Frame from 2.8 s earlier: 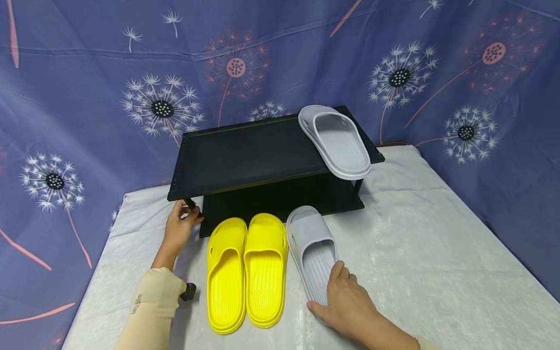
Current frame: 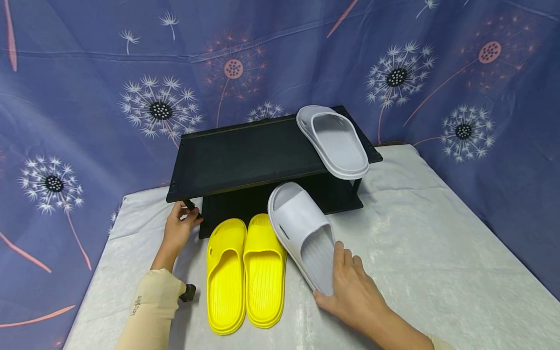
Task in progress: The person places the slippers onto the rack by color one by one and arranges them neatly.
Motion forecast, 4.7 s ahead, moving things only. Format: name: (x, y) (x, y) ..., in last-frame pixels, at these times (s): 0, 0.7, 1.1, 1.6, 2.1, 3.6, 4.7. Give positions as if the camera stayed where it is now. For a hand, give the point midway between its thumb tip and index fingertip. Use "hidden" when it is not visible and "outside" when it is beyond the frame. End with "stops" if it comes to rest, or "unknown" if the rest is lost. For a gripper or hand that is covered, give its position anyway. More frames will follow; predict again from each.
light gray slipper: (306, 239) (302, 238) (297, 240) (296, 230) (303, 205) (292, 175) (290, 158)
right hand: (333, 271) (332, 268) (331, 270) (329, 262) (333, 240) (320, 209) (315, 184)

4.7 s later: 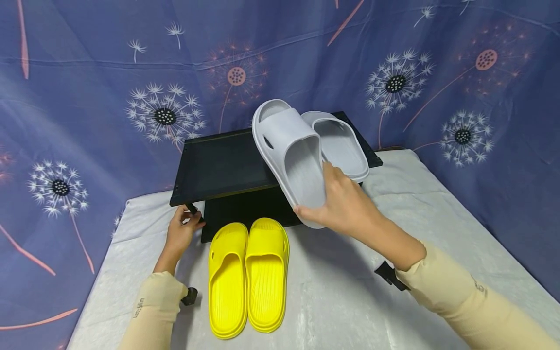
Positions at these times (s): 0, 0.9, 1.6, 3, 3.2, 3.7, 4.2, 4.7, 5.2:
light gray slipper: (291, 161) (285, 149) (283, 146) (281, 144) (281, 146) (281, 151) stops
right hand: (316, 187) (307, 170) (302, 167) (294, 158) (293, 163) (291, 170) (291, 168) (290, 173) (291, 163)

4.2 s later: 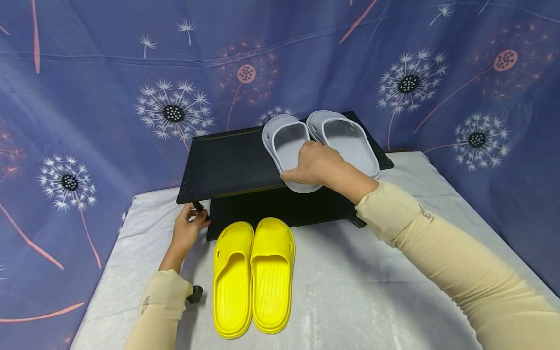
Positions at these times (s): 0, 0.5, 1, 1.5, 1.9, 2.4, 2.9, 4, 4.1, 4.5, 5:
right hand: (300, 168) (299, 174) (300, 164) (311, 149) (323, 153) (331, 159) (337, 164) (354, 173) (355, 174) (361, 175) (376, 173)

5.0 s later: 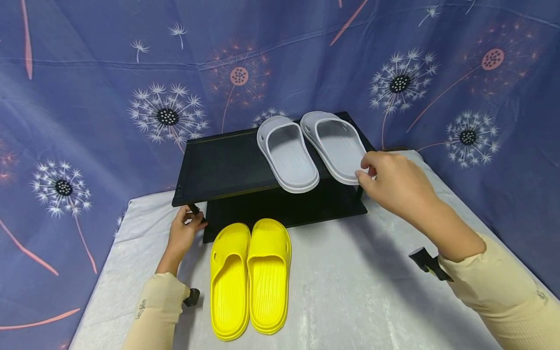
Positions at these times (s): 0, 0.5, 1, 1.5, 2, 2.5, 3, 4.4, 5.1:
left hand: (203, 214) (203, 215) (203, 214) (203, 214) (202, 215) (199, 219) (198, 219) (207, 230) (222, 240)
right hand: (368, 172) (379, 163) (392, 161) (395, 167) (391, 171) (389, 174) (385, 176) (375, 180) (372, 181)

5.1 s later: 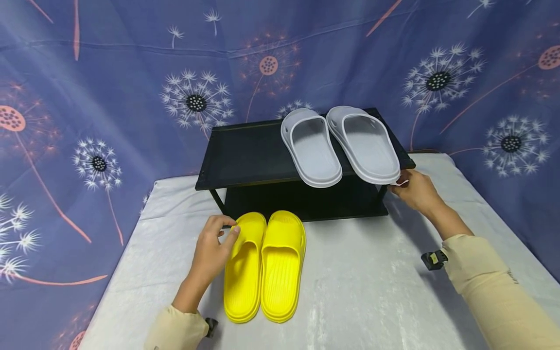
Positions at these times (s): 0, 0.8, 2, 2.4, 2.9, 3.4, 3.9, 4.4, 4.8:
left hand: (242, 229) (257, 253) (281, 273) (281, 277) (283, 279) (285, 283) (288, 283) stops

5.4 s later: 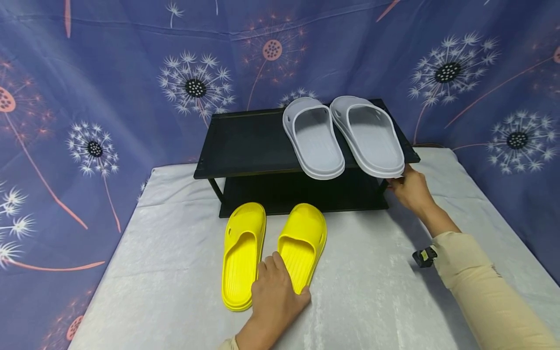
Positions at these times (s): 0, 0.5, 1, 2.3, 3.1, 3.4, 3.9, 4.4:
yellow slipper: (298, 253) (304, 236) (311, 221) (315, 202) (321, 193) (319, 190) stops
left hand: (297, 277) (300, 260) (309, 244) (315, 216) (323, 207) (322, 204) (322, 200) (322, 198)

